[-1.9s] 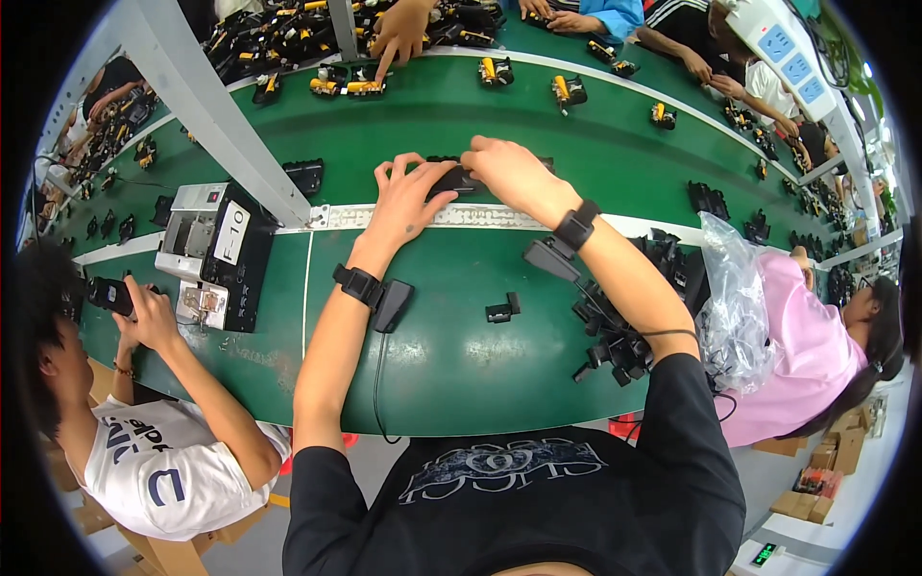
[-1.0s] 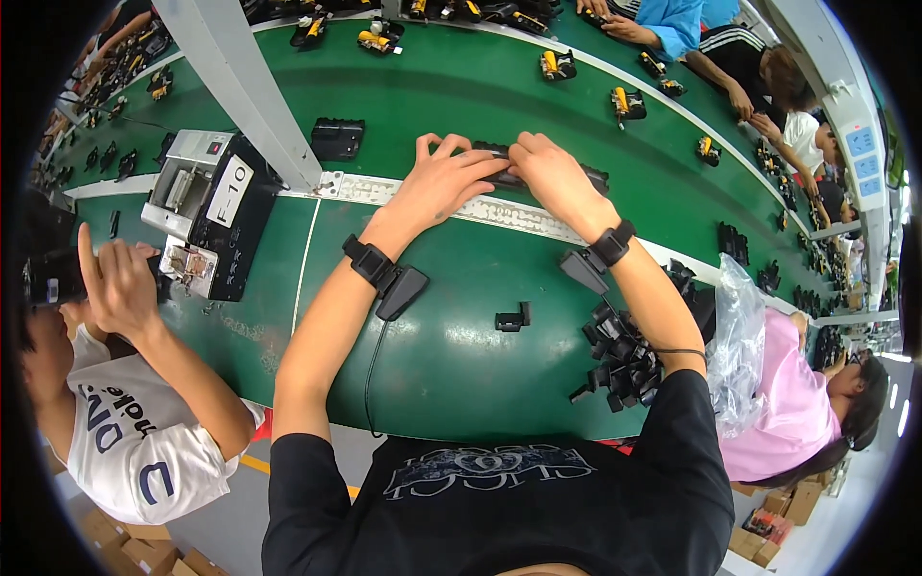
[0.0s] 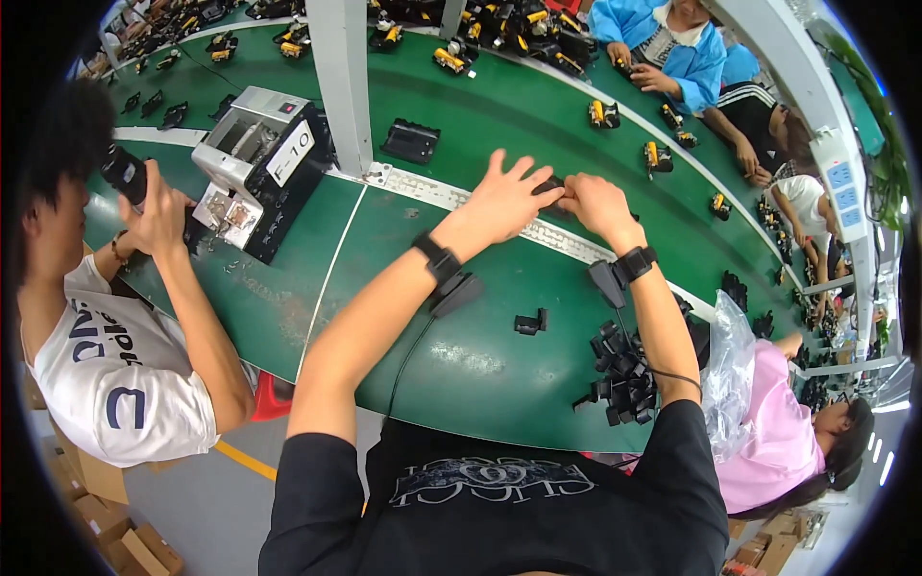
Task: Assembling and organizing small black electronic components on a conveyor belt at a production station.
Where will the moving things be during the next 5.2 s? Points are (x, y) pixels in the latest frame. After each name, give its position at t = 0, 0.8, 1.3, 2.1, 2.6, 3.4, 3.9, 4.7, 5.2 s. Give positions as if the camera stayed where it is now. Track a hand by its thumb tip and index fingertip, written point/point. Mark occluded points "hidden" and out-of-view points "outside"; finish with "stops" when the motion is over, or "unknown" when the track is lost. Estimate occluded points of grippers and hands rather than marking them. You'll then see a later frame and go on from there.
black plastic housing: (553, 194) (635, 226) stops
black plastic housing: (411, 141) (422, 147) (444, 143) (475, 149) (489, 155) (505, 163) (527, 176) stops
black plastic housing: hidden hidden hidden (402, 122) (402, 122) (402, 122) (428, 137) (459, 157) (451, 153)
small black plastic cover: (542, 318) (542, 318) (542, 318) (542, 318) (542, 318) (542, 318) (543, 306) (545, 287) (558, 291)
left hand: (531, 207)/(557, 186) (421, 177)/(427, 137) (443, 167)/(440, 160) (457, 170)/(457, 162) (475, 178)/(471, 171) (496, 176)/(498, 166) (396, 138)/(406, 121) (444, 173)/(446, 160) (470, 186)/(474, 177)
right hand: (561, 204)/(573, 199) (601, 226)/(611, 207) (612, 335)/(621, 316) (504, 180)/(508, 171) (497, 158)/(503, 154) (514, 164)/(512, 160) (536, 329)/(536, 305) (555, 298)/(560, 272) (564, 299)/(569, 284)

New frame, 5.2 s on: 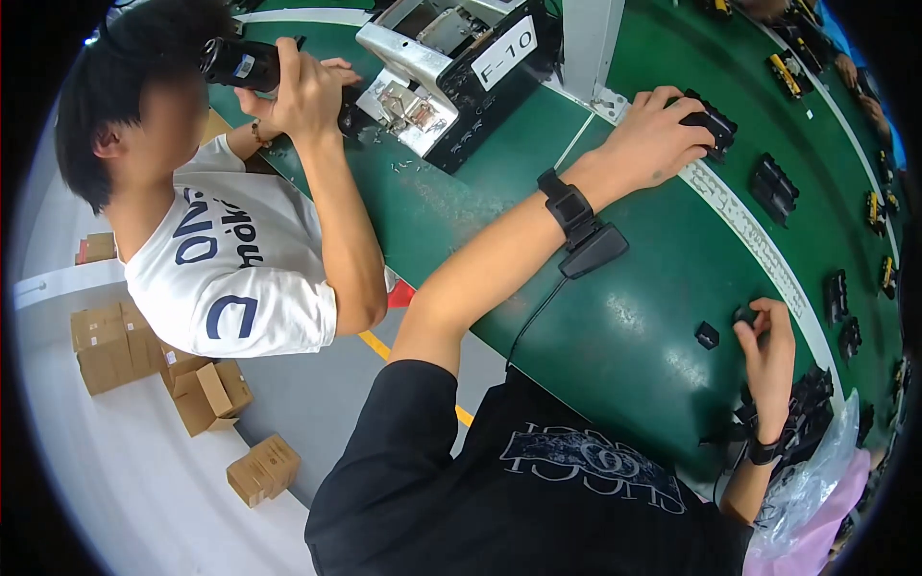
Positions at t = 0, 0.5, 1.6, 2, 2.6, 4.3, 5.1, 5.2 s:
black plastic housing: (709, 124) (726, 141) (733, 151) (758, 179) stops
black plastic housing: hidden hidden (603, 49) hidden hidden (731, 135) (746, 153) (751, 161)
small black plastic cover: (745, 315) (756, 237) hidden hidden hidden hidden hidden hidden
small black plastic cover: (707, 336) (707, 336) (707, 336) (707, 327) hidden (751, 213) hidden hidden
left hand: (700, 156)/(706, 147) (699, 151)/(710, 122) (647, 126)/(659, 106) (622, 84)/(623, 53) (657, 92)/(659, 88) (677, 122)/(719, 112) (722, 167)/(735, 136) (725, 168)/(739, 137)
right hand: (744, 325)/(757, 312) (759, 246)/(767, 242) (742, 158)/(744, 141) (706, 333)/(711, 307) (687, 324)/(693, 312) (755, 216)/(761, 211) (753, 168)/(759, 162) (753, 174)/(758, 169)

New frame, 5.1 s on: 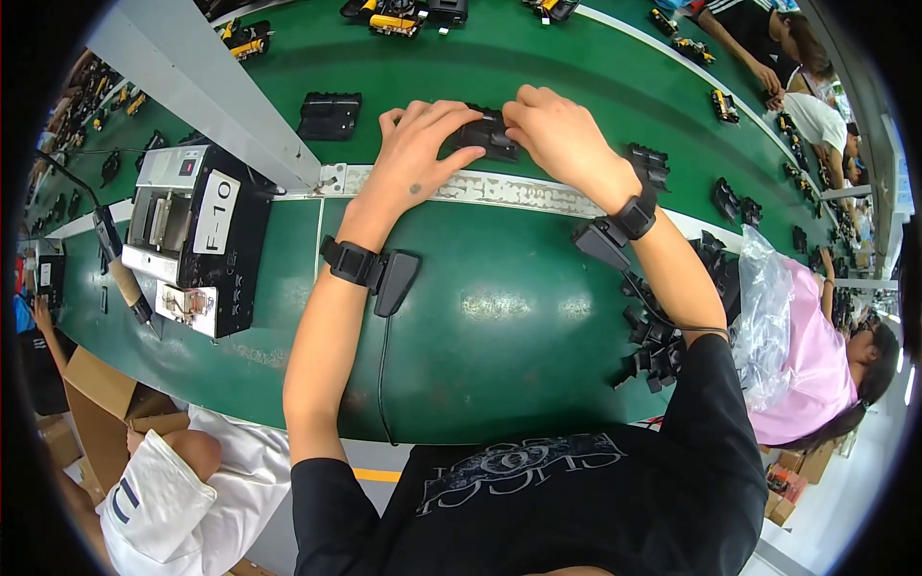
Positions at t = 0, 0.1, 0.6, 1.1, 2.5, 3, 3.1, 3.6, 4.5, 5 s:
black plastic housing: (483, 132) (493, 135) (509, 141) (553, 158) stops
black plastic housing: (330, 115) (330, 115) (330, 115) (378, 98) (454, 120) (464, 128) (475, 125) (543, 157) stops
black plastic housing: hidden hidden hidden hidden hidden (304, 110) (304, 110) (304, 101) (392, 114) (441, 128)
left hand: (478, 154)/(476, 116) (480, 153)/(479, 114) (480, 143)/(480, 106) (367, 124)/(374, 104) (395, 123)/(396, 85) (395, 127)/(398, 89) (400, 119)/(405, 80) (329, 118)/(322, 110) (384, 132)/(382, 107) (432, 142)/(435, 104)
right hand: (511, 130)/(514, 121) (517, 135)/(519, 127) (518, 133)/(515, 127) (635, 266)/(636, 240) (490, 106)/(497, 98) (486, 127)/(490, 117) (492, 121)/(492, 111) (584, 163)/(581, 141) (638, 300)/(646, 293) (599, 267)/(601, 256)

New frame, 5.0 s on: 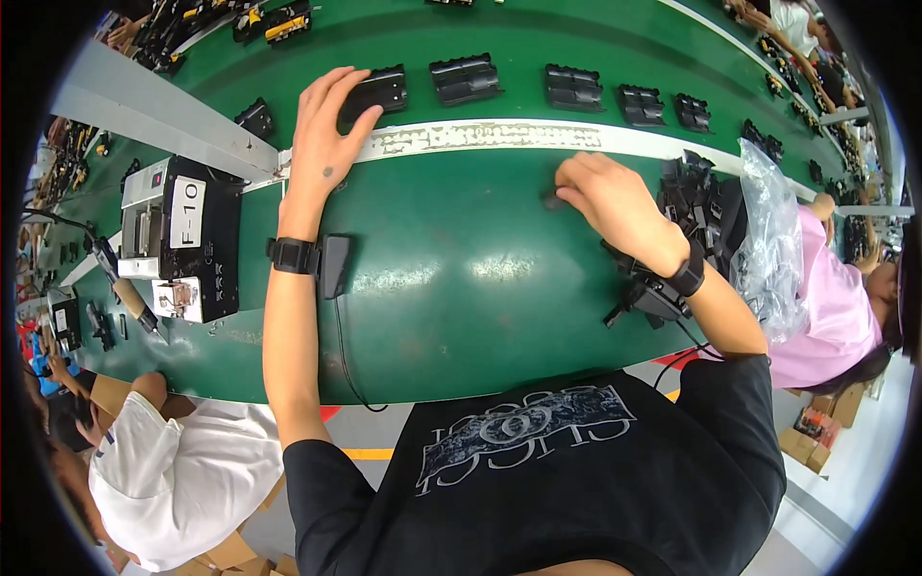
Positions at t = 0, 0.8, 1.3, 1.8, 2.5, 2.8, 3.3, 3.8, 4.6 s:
black plastic housing: (375, 92) (398, 90) (412, 98) (454, 84) stops
black plastic housing: (255, 118) (255, 118) hidden hidden (362, 84) (369, 85) (388, 85) (397, 86) (439, 85)
left hand: (374, 108)/(368, 73) (330, 90)/(317, 73) (333, 91)/(322, 74) (301, 103)/(307, 81) (376, 114)/(374, 94) (363, 113)/(366, 98) (325, 107)/(326, 78) (329, 99)/(324, 80) (285, 99)/(283, 82)
right hand: (567, 198)/(567, 186) (432, 74)/(435, 70) (436, 78)/(440, 72) (538, 89)/(545, 75) (596, 249)/(603, 237) (591, 249)/(592, 236) (464, 113)/(474, 97) (424, 84)/(435, 74) (570, 138)/(567, 115)

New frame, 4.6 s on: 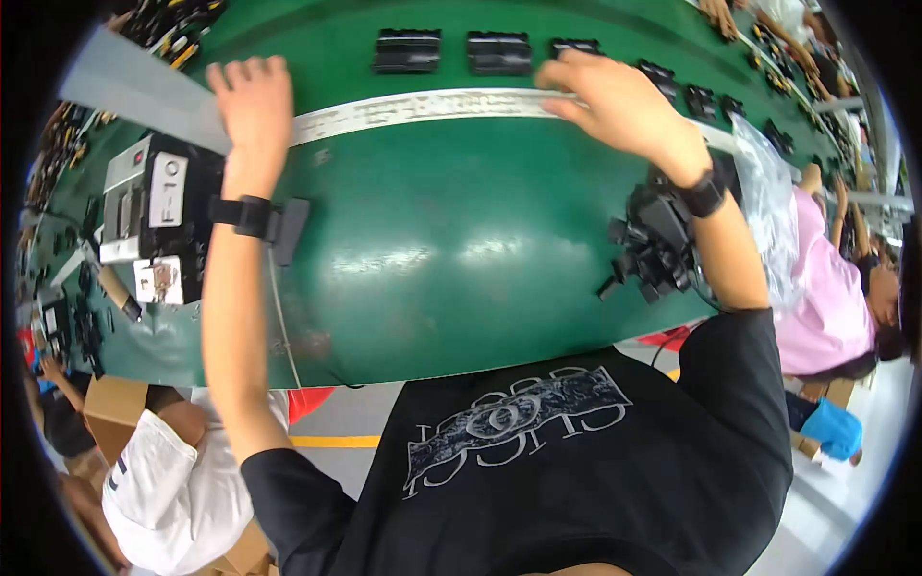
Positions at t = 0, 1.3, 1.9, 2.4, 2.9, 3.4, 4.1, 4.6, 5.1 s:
black plastic housing: (224, 95) (224, 95) (369, 47) (382, 54) (381, 45) (405, 48) (425, 37) stops
small black plastic cover: hidden (548, 154) (550, 173) (551, 188) hidden hidden hidden hidden hidden
left hand: (265, 82)/(263, 66) (311, 119)/(308, 107) (369, 62)/(356, 60) (365, 54)/(371, 44) (326, 95)/(329, 79) (325, 95)/(332, 78) (315, 85)/(323, 69) (324, 97)/(326, 83) (313, 106)/(317, 98)
right hand: (551, 104)/(547, 82) (552, 138)/(554, 128) (577, 183)/(568, 174) (559, 197)/(562, 179) (433, 46)/(434, 33) (448, 43)/(451, 40) (459, 36)/(457, 21) (653, 189)/(642, 151) (658, 194)/(656, 169)

